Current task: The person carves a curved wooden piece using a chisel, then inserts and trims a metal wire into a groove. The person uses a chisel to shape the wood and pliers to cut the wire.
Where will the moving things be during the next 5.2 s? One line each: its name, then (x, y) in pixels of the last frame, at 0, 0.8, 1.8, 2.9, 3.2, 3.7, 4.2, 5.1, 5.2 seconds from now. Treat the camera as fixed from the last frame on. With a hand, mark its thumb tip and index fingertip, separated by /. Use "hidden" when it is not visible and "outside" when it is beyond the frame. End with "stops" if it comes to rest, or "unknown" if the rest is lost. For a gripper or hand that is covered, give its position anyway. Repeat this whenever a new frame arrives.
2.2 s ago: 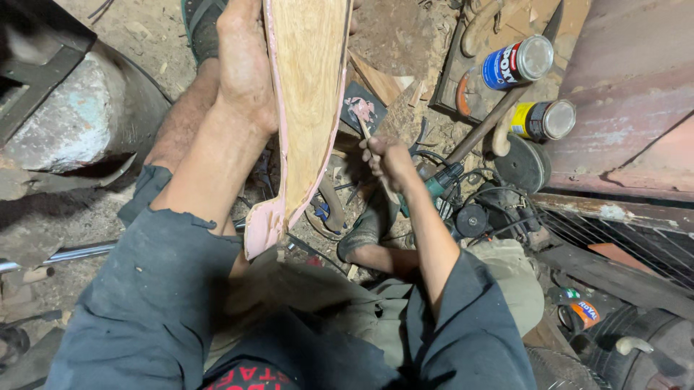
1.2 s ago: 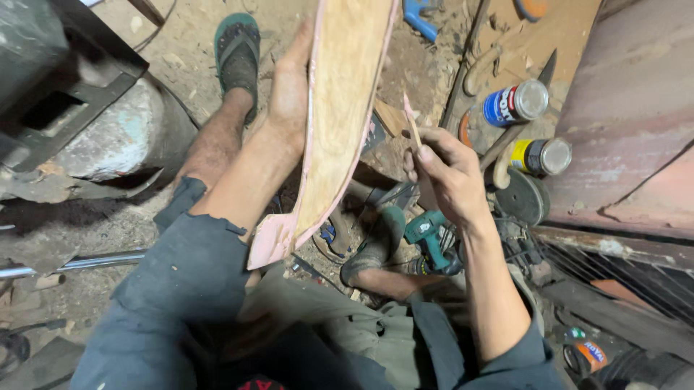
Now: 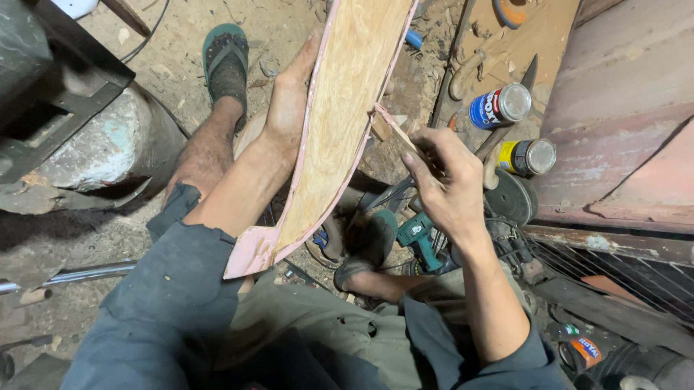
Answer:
curved wooden sheath half with pink glued edges: (342, 117) (341, 122) (340, 123) (336, 126) (342, 122) (339, 117) (354, 111) (352, 115) (355, 118)
thin wooden glue spreader stick: (410, 146) (407, 144) (398, 155) (399, 156) (416, 138) (400, 144) (405, 135) (436, 133) (426, 132)
left hand: (312, 35)/(367, 38) (313, 40)/(378, 52) (314, 41)/(365, 45) (310, 40)/(359, 40) (319, 45)/(375, 60) (315, 40)/(368, 48) (335, 45)/(388, 64) (332, 47)/(384, 66) (335, 52)/(385, 72)
right hand: (407, 155)/(418, 139) (402, 151)/(411, 139) (405, 169)/(409, 152) (403, 168)/(406, 154) (415, 148)/(422, 134) (402, 156)/(411, 148) (411, 145)/(412, 141) (432, 141)/(440, 130) (422, 139)/(433, 123)

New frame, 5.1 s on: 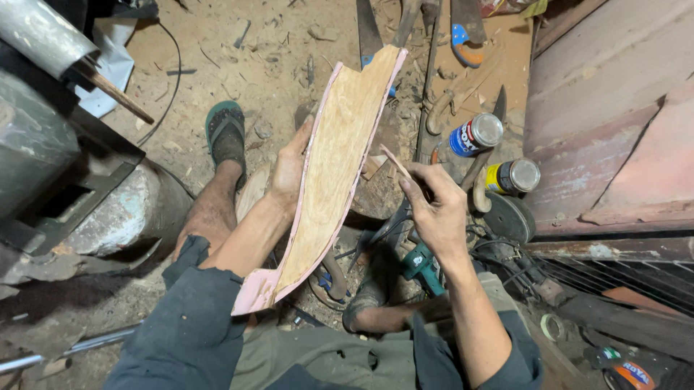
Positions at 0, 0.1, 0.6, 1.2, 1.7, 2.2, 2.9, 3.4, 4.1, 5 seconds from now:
curved wooden sheath half with pink glued edges: (334, 168) (337, 170) (332, 170) (334, 191) (336, 175) (325, 172) (325, 175) (324, 180) (325, 184) (321, 171)
thin wooden glue spreader stick: (406, 173) (396, 174) (390, 178) (388, 189) (396, 174) (403, 177) (400, 180) (394, 191) (373, 192) (420, 189)
left hand: (309, 118)/(355, 126) (312, 121)/(357, 130) (302, 118)/(351, 124) (305, 129)/(355, 134) (305, 113)/(363, 118) (291, 113)/(348, 116) (289, 115)/(349, 119) (289, 120)/(343, 118) (296, 121)/(343, 120) (283, 121)/(333, 124)
right hand: (404, 181)/(409, 171) (395, 181)/(401, 166) (390, 187)/(397, 173) (383, 195)/(389, 184) (399, 182)/(394, 170) (401, 186)/(406, 173) (394, 185)/(402, 175) (387, 197)/(390, 184) (368, 200)/(378, 190) (391, 185)/(382, 168)

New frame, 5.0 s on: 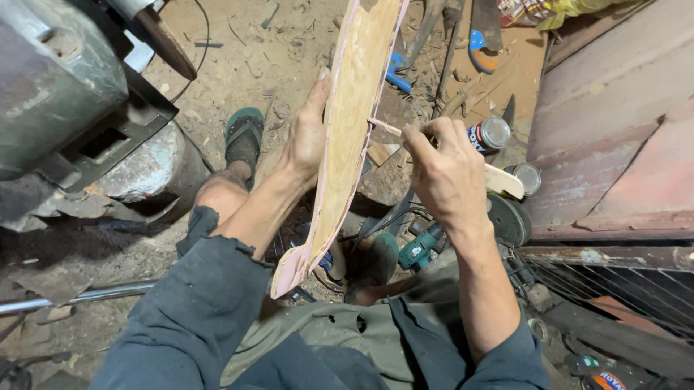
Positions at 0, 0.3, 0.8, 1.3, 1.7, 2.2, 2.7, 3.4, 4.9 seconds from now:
curved wooden sheath half with pink glued edges: (347, 130) (345, 134) (346, 134) (351, 137) (349, 134) (348, 142) (340, 140) (340, 147) (361, 164)
thin wooden glue spreader stick: (439, 152) (437, 165) (429, 166) (423, 174) (425, 194) (411, 150) (416, 161) (409, 159) (368, 180)
left hand: (319, 76)/(363, 87) (323, 77)/(357, 75) (319, 76)/(358, 78) (337, 87)/(354, 75) (335, 82)/(352, 78) (323, 77)/(378, 91) (314, 76)/(368, 86) (320, 80)/(364, 82) (341, 116)/(389, 127)
right hand: (412, 147)/(406, 128) (415, 171)/(401, 150) (414, 170)/(415, 154) (397, 161)/(394, 151) (393, 185)/(382, 167) (406, 154)/(415, 139) (410, 167)/(417, 155) (406, 167)/(412, 156) (417, 163)/(394, 130)

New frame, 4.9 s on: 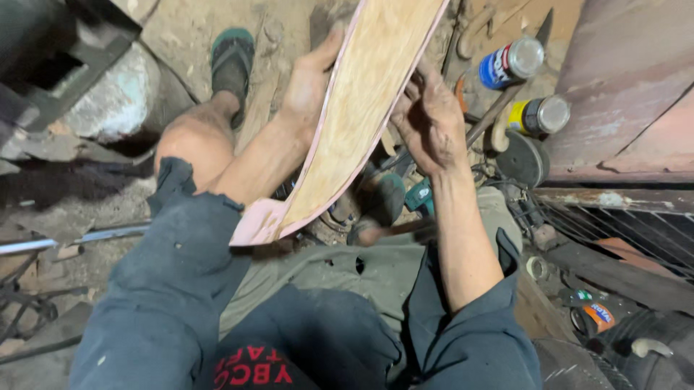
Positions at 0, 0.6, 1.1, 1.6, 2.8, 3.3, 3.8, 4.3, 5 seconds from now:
curved wooden sheath half with pink glued edges: (363, 92) (392, 78) (458, 44) (484, 29) (537, 52) (502, 35) (428, 35) (405, 29) (387, 34)
plain curved wooden sheath half: (256, 117) (256, 117) (249, 125) (245, 120) (337, 59) (330, 49) (326, 45) (348, 35) (361, 34)
left hand: (338, 25)/(400, 42) (350, 27)/(367, 2) (257, 138)/(251, 125) (252, 133)/(241, 128) (250, 6)/outside outside outside outside (361, 6)/outside
right hand: (433, 91)/(406, 48) (431, 99)/(363, 100) (494, 86)/(430, 72) (525, 85)/(448, 64) (560, 101)/(487, 62) (518, 97)/(456, 68) (423, 113)/(428, 75) (378, 112)/(403, 70) (379, 123)/(391, 77)

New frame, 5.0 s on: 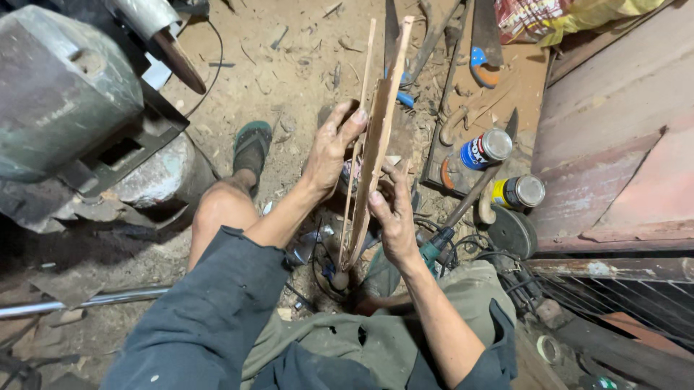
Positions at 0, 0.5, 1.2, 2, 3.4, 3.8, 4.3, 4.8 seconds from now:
curved wooden sheath half with pink glued edges: (380, 135) (385, 142) (375, 143) (368, 147) (367, 149) (359, 158) (321, 146) (312, 145)
plain curved wooden sheath half: (358, 141) (343, 143) (349, 144) (350, 147) (352, 145) (334, 169) hidden hidden
left hand: (359, 118)/(363, 104) (327, 103)/(367, 106) (334, 114)/(378, 122) (340, 118)/(372, 125) (366, 137)/(362, 117) (358, 132)/(363, 115) (283, 74)/(329, 67) (262, 70)/(311, 64)
right hand: (375, 198)/(384, 164) (378, 197)/(389, 168) (356, 201)/(385, 170) (349, 202)/(376, 172) (343, 206)/(375, 173) (382, 191)/(395, 165) (398, 231)/(347, 224) (392, 240)/(341, 223)

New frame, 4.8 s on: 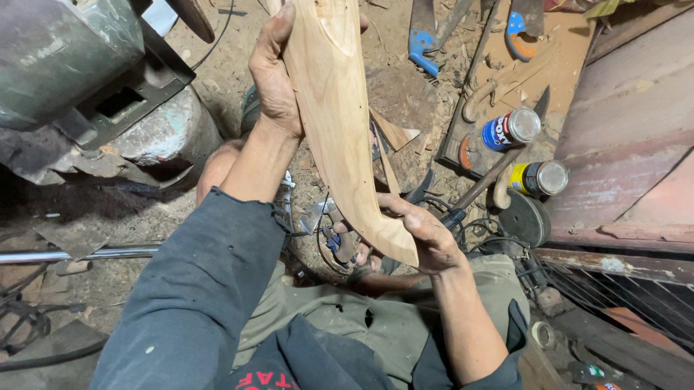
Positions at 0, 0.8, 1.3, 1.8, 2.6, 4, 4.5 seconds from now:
curved wooden sheath half with pink glued edges: (334, 108) (333, 111) (363, 113) (309, 93) (286, 67) (440, 123) (450, 139)
plain curved wooden sheath half: hidden hidden (336, 144) (277, 133) (254, 125) (415, 116) (439, 130)
left hand: (282, 11)/(340, 8) (284, 18)/(340, 11) (353, 68)/(360, 67) (306, 60)/(303, 60) (293, 40)/(276, 11) (415, 155)/(422, 119) (418, 173)/(426, 134)
right hand: (414, 221)/(357, 198) (409, 224)/(356, 202) (412, 187)/(373, 179) (347, 202)/(348, 201) (336, 194)/(327, 186) (475, 148)/(475, 145) (460, 150)/(466, 142)

